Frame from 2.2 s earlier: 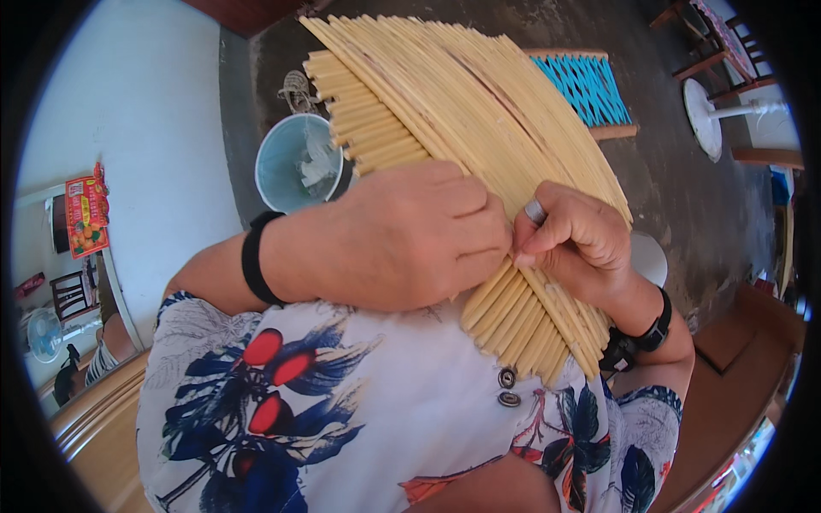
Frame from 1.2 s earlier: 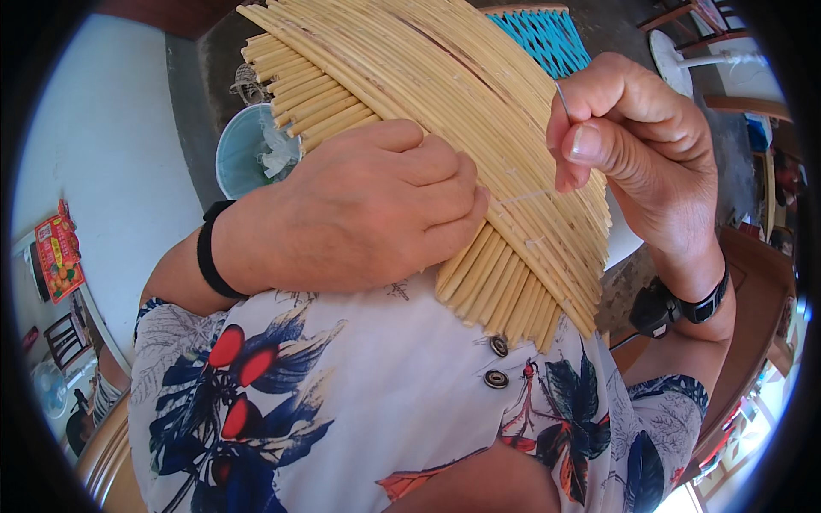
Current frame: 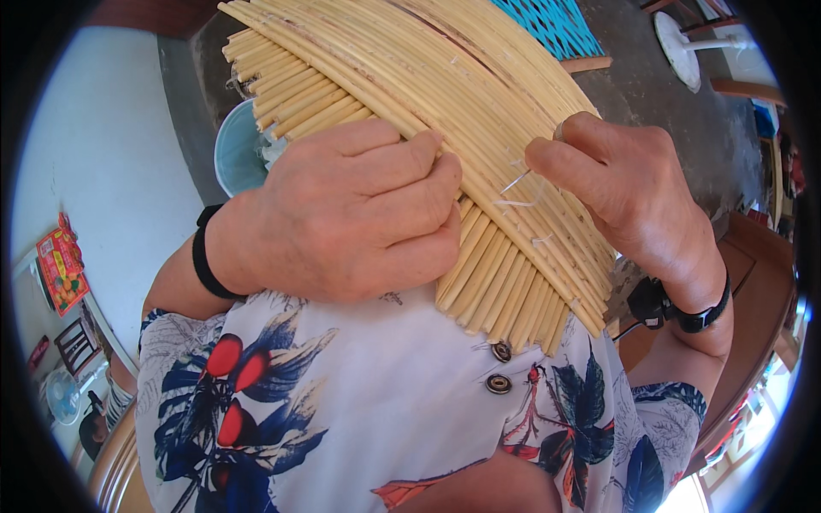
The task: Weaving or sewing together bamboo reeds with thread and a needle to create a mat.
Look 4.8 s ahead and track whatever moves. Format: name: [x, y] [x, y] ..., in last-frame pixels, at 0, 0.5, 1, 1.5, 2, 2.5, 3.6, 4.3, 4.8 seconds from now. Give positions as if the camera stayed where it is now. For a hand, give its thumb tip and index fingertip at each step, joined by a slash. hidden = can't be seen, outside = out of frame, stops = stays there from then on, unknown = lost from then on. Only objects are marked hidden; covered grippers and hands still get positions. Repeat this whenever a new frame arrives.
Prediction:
bamboo reed mat: [439, 109] [442, 110] [441, 114] [439, 115] [586, 154] [600, 33] [673, 56] [672, 61] [672, 68]
sewing needle with white thread: [516, 181] [512, 179] [509, 181] [505, 185] [577, 59] hidden hidden hidden hidden
left hand: [428, 224]/[435, 214] [428, 225]/[433, 217] [424, 231]/[435, 219] [420, 239]/[430, 223] [476, 102]/[491, 73] [682, 15]/outside unknown
right hand: [568, 181]/[543, 157] [569, 188]/[546, 157] [568, 195]/[544, 155] [561, 205]/[531, 158] [618, 70]/[593, 45] [682, 55]/[666, 32] [699, 80]/[677, 48] [702, 86]/[678, 50] [702, 91]/[677, 51]

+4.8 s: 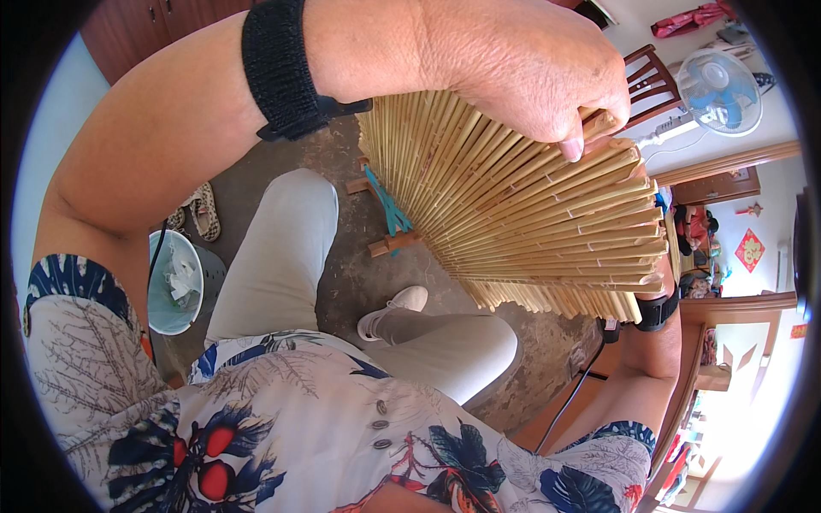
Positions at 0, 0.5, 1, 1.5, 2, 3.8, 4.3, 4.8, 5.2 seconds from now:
bamboo reed mat: [503, 192] [500, 197] [509, 198] [504, 208] [514, 170] [508, 149] [518, 138] [500, 139] [497, 124]
left hand: [574, 164]/[555, 134] [564, 157]/[548, 131] [573, 169]/[564, 141] [561, 180]/[551, 146] [582, 117]/[573, 92] [590, 103]/[583, 86] [590, 103]/[588, 85] [595, 118]/[593, 102] [590, 113]/[588, 92]
right hand: [549, 194]/[529, 168] [549, 193]/[527, 165] [556, 190]/[533, 159] [560, 187]/[535, 155] [693, 169]/[685, 146] [555, 150]/[562, 135] [553, 157]/[565, 146] [560, 169]/[571, 148] [531, 196]/[539, 182]

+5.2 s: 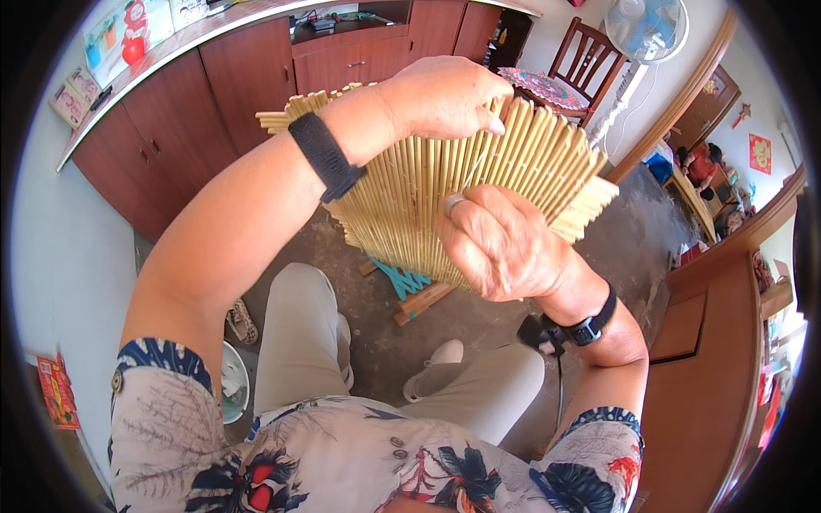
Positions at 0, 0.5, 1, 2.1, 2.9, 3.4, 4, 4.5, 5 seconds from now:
bamboo reed mat: [426, 182] [433, 195] [426, 195] [414, 190] [427, 191] [424, 192] [424, 192] [422, 192] [421, 244]
sewing needle with white thread: hidden [486, 192] hidden hidden [470, 177] [466, 171] [468, 173] [469, 174] [447, 237]
left hand: [497, 131]/[490, 113] [499, 138]/[489, 117] [497, 136]/[477, 114] [498, 132]/[481, 108] [476, 129]/[485, 104] [474, 134]/[488, 107] [475, 132]/[484, 105] [473, 135]/[486, 104] [442, 203]/[467, 176]
right hand: [468, 229]/[462, 217] [502, 194]/[513, 190] [444, 178]/[447, 174] [431, 184]/[430, 178] [470, 187]/[465, 185] [461, 186]/[458, 169] [462, 188]/[463, 168] [460, 182]/[451, 184] [446, 251]/[437, 252]

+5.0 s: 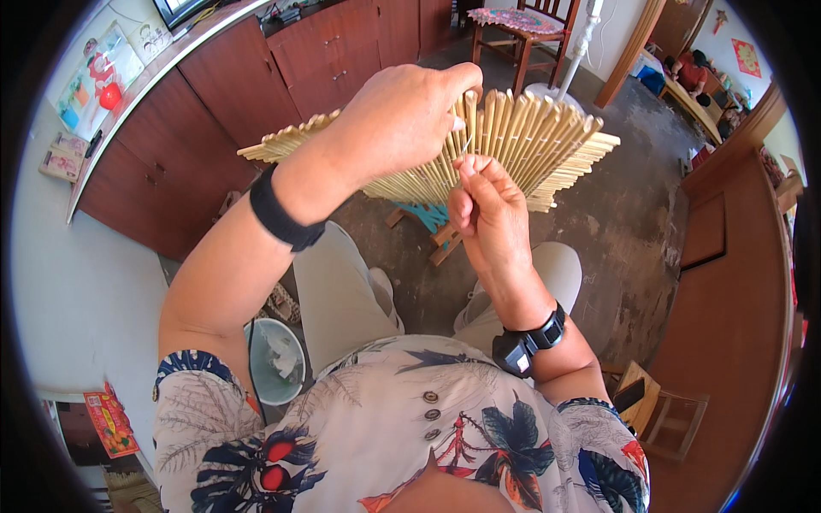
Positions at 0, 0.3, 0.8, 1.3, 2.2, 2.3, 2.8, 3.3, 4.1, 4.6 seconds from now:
bamboo reed mat: [443, 160] [468, 224] [429, 262] [455, 192] [457, 166] stops
sewing needle with white thread: [464, 151] [451, 240] [455, 226] [459, 211] [464, 169] [461, 167] [469, 163] stops
left hand: [452, 120]/[468, 91] [413, 250]/[440, 202] [411, 324]/[444, 279] [443, 204]/[440, 187] [452, 145]/[443, 127] [450, 138]/[438, 122] [455, 129]/[436, 118] [457, 123]/[436, 111] [459, 124]/[439, 114] [461, 130]/[443, 117]
right hand: [466, 163]/[458, 168] [451, 251]/[443, 255] [445, 311]/[435, 317] [459, 226]/[449, 232] [468, 177]/[453, 178] [468, 171]/[449, 162] [477, 171]/[455, 150] [481, 160]/[459, 146] stops

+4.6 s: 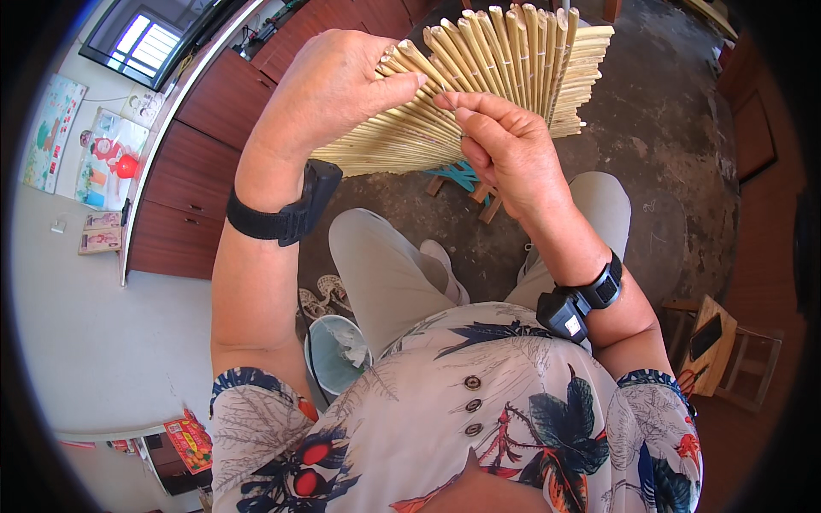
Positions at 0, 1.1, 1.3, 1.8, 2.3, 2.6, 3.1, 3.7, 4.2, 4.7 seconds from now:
bamboo reed mat: [430, 113] [462, 143] [435, 118] [429, 104] [427, 105] [426, 105] [425, 106] [427, 105] [427, 107] [427, 118]
sewing needle with white thread: [449, 108] [479, 167] [455, 110] [453, 95] [449, 97] [447, 97] [445, 99] [447, 98] [447, 100] [443, 114]
left hand: [420, 80]/[402, 74] [447, 169]/[434, 151] [422, 88]/[408, 84] [413, 67]/[405, 70] [412, 68]/[403, 68] [412, 68]/[404, 68] [411, 69]/[401, 69] [412, 70]/[403, 68] [412, 71]/[401, 70] [420, 84]/[409, 81]
right hand: [456, 108]/[431, 101] [491, 180]/[472, 179] [461, 119]/[436, 107] [461, 104]/[435, 86] [455, 103]/[431, 88] [452, 104]/[430, 87] [451, 104]/[429, 87] [453, 103]/[430, 87] [454, 103]/[431, 87] [454, 115]/[430, 106]

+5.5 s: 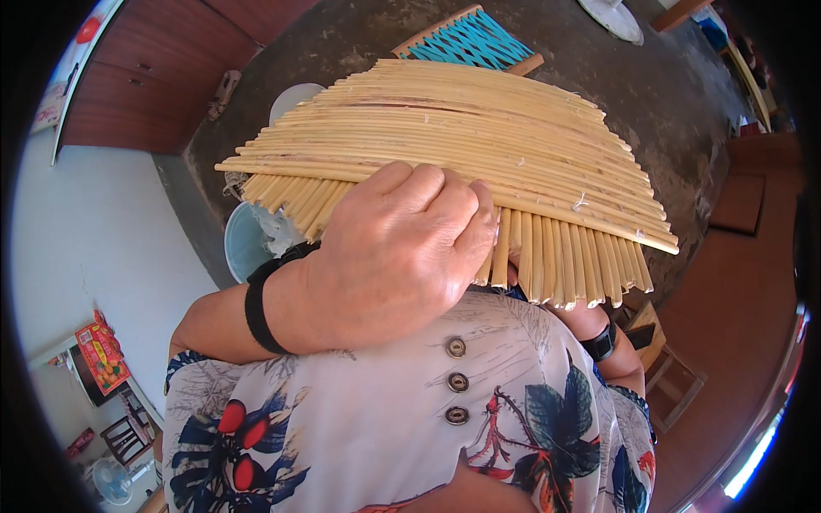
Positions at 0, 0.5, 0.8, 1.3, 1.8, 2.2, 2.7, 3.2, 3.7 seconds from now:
bamboo reed mat: [452, 156] [460, 159] [463, 160] [478, 157] [490, 155] [483, 157] [475, 165] [506, 121] [496, 96]
left hand: [447, 245]/[486, 191] [459, 227]/[479, 201] [457, 224]/[480, 199] [461, 238]/[492, 207] [463, 235]/[491, 205] [470, 251]/[491, 219] [470, 260]/[486, 230] [496, 219]/[498, 206] [518, 176]/[514, 166]
right hand: [511, 241]/[496, 224] [510, 263]/[500, 229] [508, 260]/[501, 218] [479, 217]/[485, 177] [514, 225]/[501, 183] [478, 245]/[484, 199] [484, 226]/[488, 200] [519, 184]/[507, 190] [534, 152]/[525, 159]

